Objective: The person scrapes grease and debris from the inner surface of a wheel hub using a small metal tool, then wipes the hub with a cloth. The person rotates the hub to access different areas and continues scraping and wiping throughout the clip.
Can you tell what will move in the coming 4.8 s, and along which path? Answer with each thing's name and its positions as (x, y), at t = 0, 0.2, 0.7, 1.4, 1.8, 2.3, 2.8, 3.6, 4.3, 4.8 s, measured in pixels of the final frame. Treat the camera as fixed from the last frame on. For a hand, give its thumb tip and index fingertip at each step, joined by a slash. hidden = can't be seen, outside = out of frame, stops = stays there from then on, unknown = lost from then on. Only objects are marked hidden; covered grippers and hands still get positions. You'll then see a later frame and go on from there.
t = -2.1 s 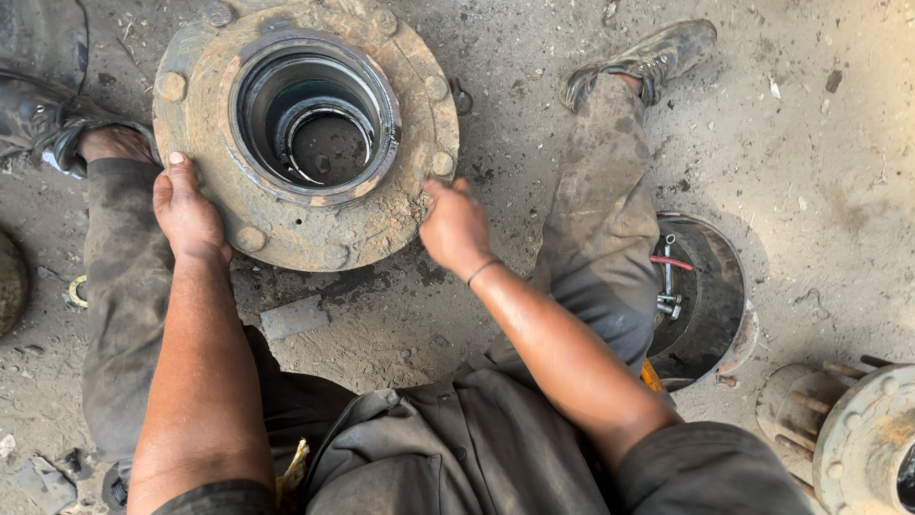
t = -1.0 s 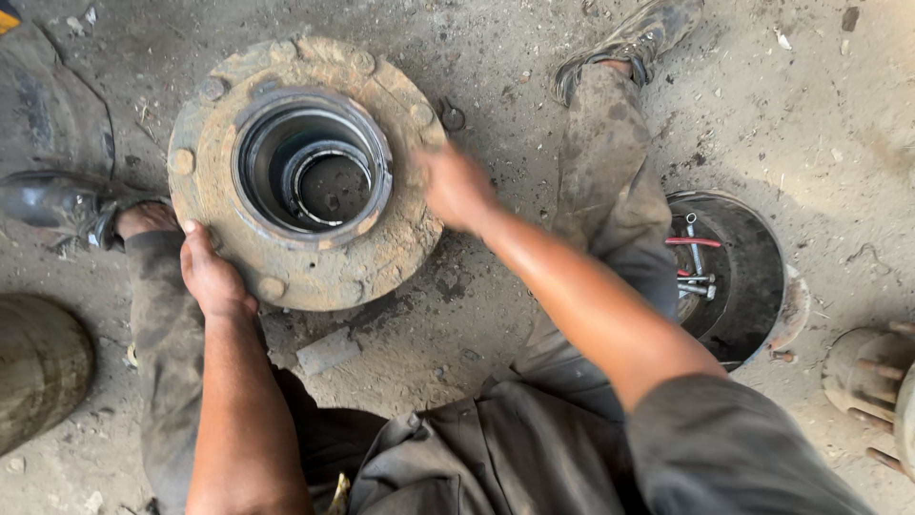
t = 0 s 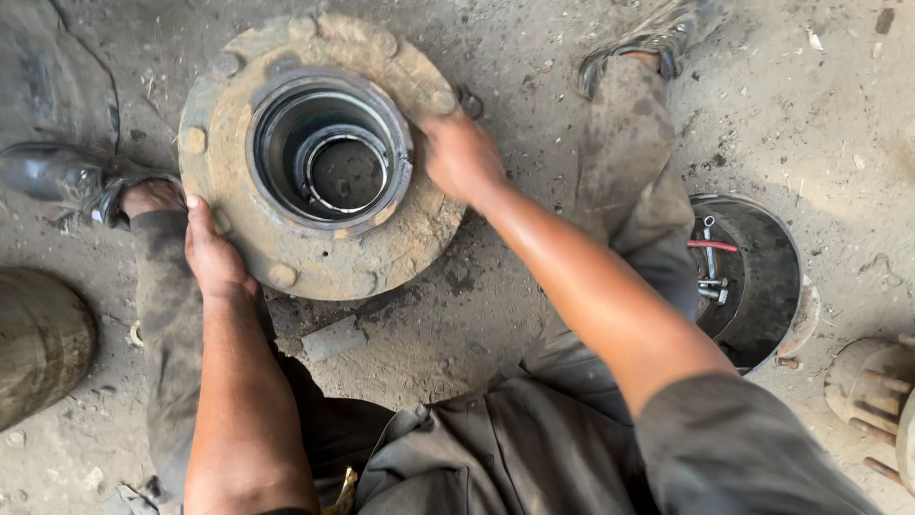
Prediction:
rusty round wheel hub: (326, 156) (326, 163) (331, 166) (337, 171) (386, 183) (372, 173) stops
small metal scraper blade: hidden hidden (445, 133) (482, 251) (527, 154) (489, 245) (487, 251) (483, 260) (459, 238) (464, 241)
left hand: (190, 202)/(208, 197) (196, 206)/(218, 194) (200, 204)/(227, 195) (201, 231)/(229, 211) (348, 287)/(372, 276) (305, 268)/(329, 266) (199, 206)/(205, 212) (174, 259)/(155, 265) (184, 260)/(165, 265) (189, 259)/(165, 263)
right hand: (447, 159)/(428, 124) (451, 156)/(434, 124) (453, 154)/(438, 120) (467, 202)/(463, 205) (500, 90)/(501, 91) (489, 248)/(485, 207) (481, 225)/(471, 193) (486, 282)/(484, 249) (464, 267)/(464, 233) (456, 259)/(459, 224)

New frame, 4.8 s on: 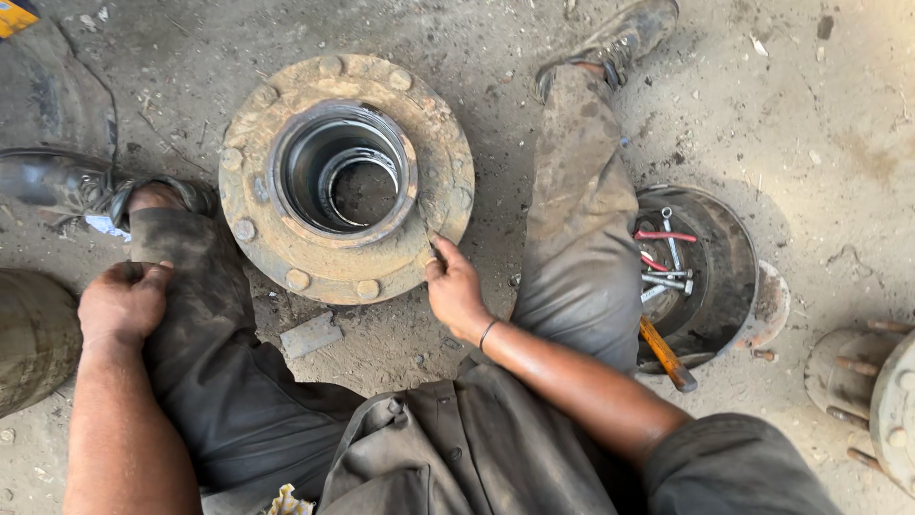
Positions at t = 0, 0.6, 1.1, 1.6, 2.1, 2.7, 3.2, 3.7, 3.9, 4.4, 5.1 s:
small metal scraper blade: (432, 243) (436, 228) (438, 235) (434, 240) (436, 234) (452, 226) (443, 209) (436, 200) (435, 195) (464, 170) (464, 214)
left hand: (166, 265)/(144, 270) (169, 269)/(149, 276) (167, 267)/(148, 273) (167, 269)/(150, 274) (164, 271)/(144, 276) (168, 276)/(151, 281) (175, 273)/(156, 277) (174, 274)/(152, 280) (172, 272)/(149, 276) (177, 276)/(154, 279) (182, 276)/(166, 280)
right hand: (424, 260)/(428, 227) (438, 223)/(434, 198) (438, 246)/(433, 217) (434, 254)/(432, 225) (431, 240)/(430, 208) (467, 248)/(454, 219) (464, 240)/(455, 207) (462, 230)/(449, 201) (461, 226)/(449, 197) (468, 180)/(462, 153) (469, 219)/(464, 193)

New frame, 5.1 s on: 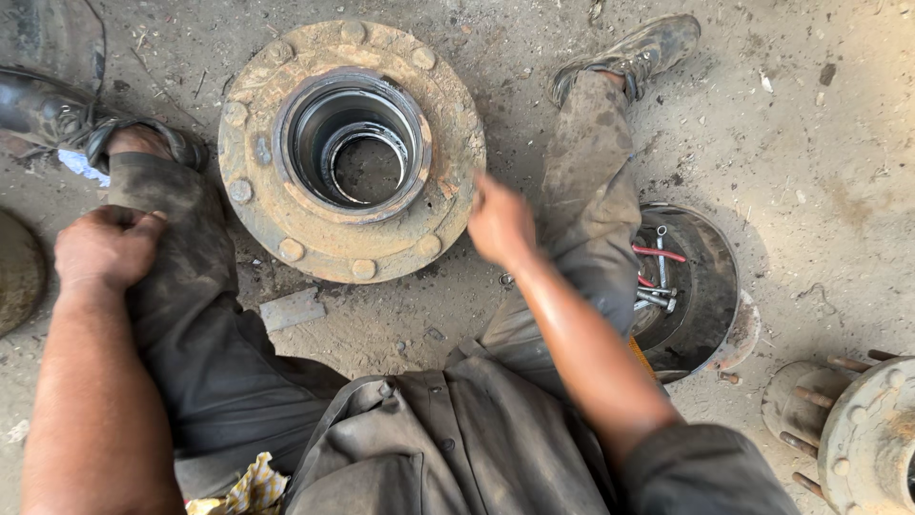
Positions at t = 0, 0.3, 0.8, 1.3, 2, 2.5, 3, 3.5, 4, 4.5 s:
small metal scraper blade: (473, 197) (471, 202) (449, 235) (456, 248) (482, 214) (471, 211) (491, 197) (460, 218) (442, 231) (399, 241)
right hand: (479, 204)/(476, 177) (482, 227)/(478, 201) (460, 261)/(455, 222) (460, 246)/(453, 221) (500, 216)/(494, 211) (499, 220)/(493, 219) (501, 202)/(501, 211) (478, 225)/(482, 228) (470, 237)/(473, 239) (422, 245)/(431, 239)

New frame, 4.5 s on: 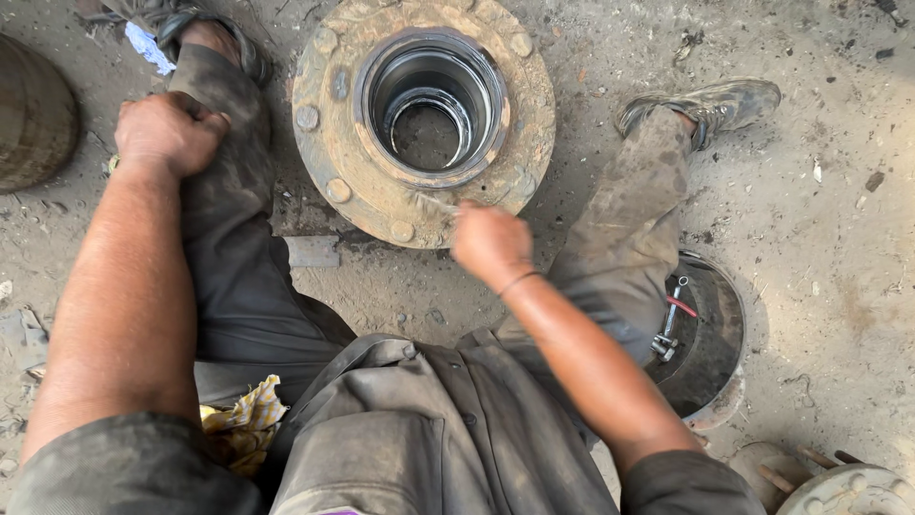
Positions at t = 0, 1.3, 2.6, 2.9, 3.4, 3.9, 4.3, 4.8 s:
small metal scraper blade: (445, 209) (489, 224) (524, 217) (512, 218) (509, 224) (500, 218) (503, 215) (431, 253)
right hand: (468, 219)/(474, 217) (497, 231)/(505, 243) (533, 231)/(537, 213) (516, 244)/(523, 224) (511, 243)/(516, 238) (508, 249)/(515, 231) (494, 251)/(499, 241) (444, 271)/(452, 261)

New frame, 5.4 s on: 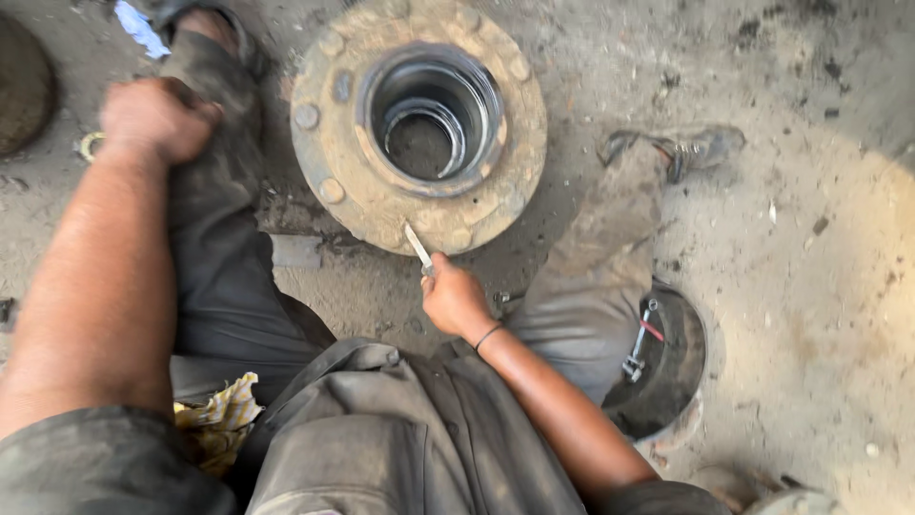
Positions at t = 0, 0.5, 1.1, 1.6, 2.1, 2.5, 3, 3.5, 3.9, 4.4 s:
small metal scraper blade: (422, 253) (357, 140) (356, 143) (355, 145) (380, 167) (426, 212) (487, 210) (507, 183) (467, 217) (382, 193)
left hand: (219, 107)/(186, 102) (215, 120)/(189, 116) stops
right hand: (428, 272)/(435, 264) (390, 152)/(385, 158) (373, 225)/(378, 224) (359, 169)/(368, 164) (397, 196)/(391, 187) (452, 226)/(436, 213) (525, 221)/(502, 212) (535, 188)/(523, 187) (496, 234)/(488, 222) (396, 211)/(388, 185)

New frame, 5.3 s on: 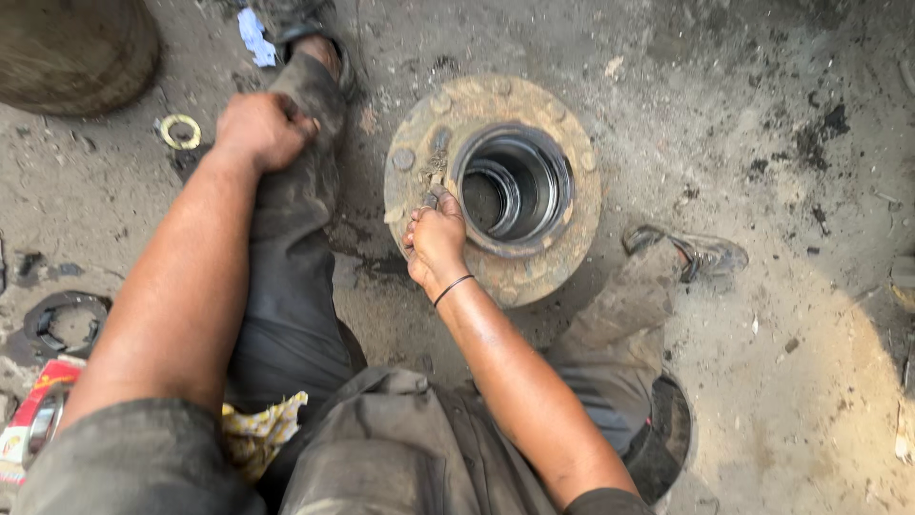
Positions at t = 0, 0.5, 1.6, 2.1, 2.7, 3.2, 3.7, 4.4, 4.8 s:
small metal scraper blade: (435, 190) (441, 174) (478, 141) (538, 113) (459, 163) (508, 131) (495, 103) (442, 228) (435, 286)
left hand: (314, 128)/(292, 121) (315, 126)/(295, 126) (423, 169)/(421, 143) (407, 154)/(400, 138) (405, 155)/(396, 141) (399, 154)/(392, 139) (398, 154)/(390, 141) (395, 158)/(385, 144) (394, 158)/(381, 145)
right hand: (420, 212)/(434, 182) (420, 192)/(437, 169) (460, 124)/(451, 141) (528, 77)/(527, 116) (441, 133)/(458, 163) (489, 97)/(492, 134) (471, 77)/(485, 125) (418, 214)/(438, 236) (414, 262)/(437, 278)

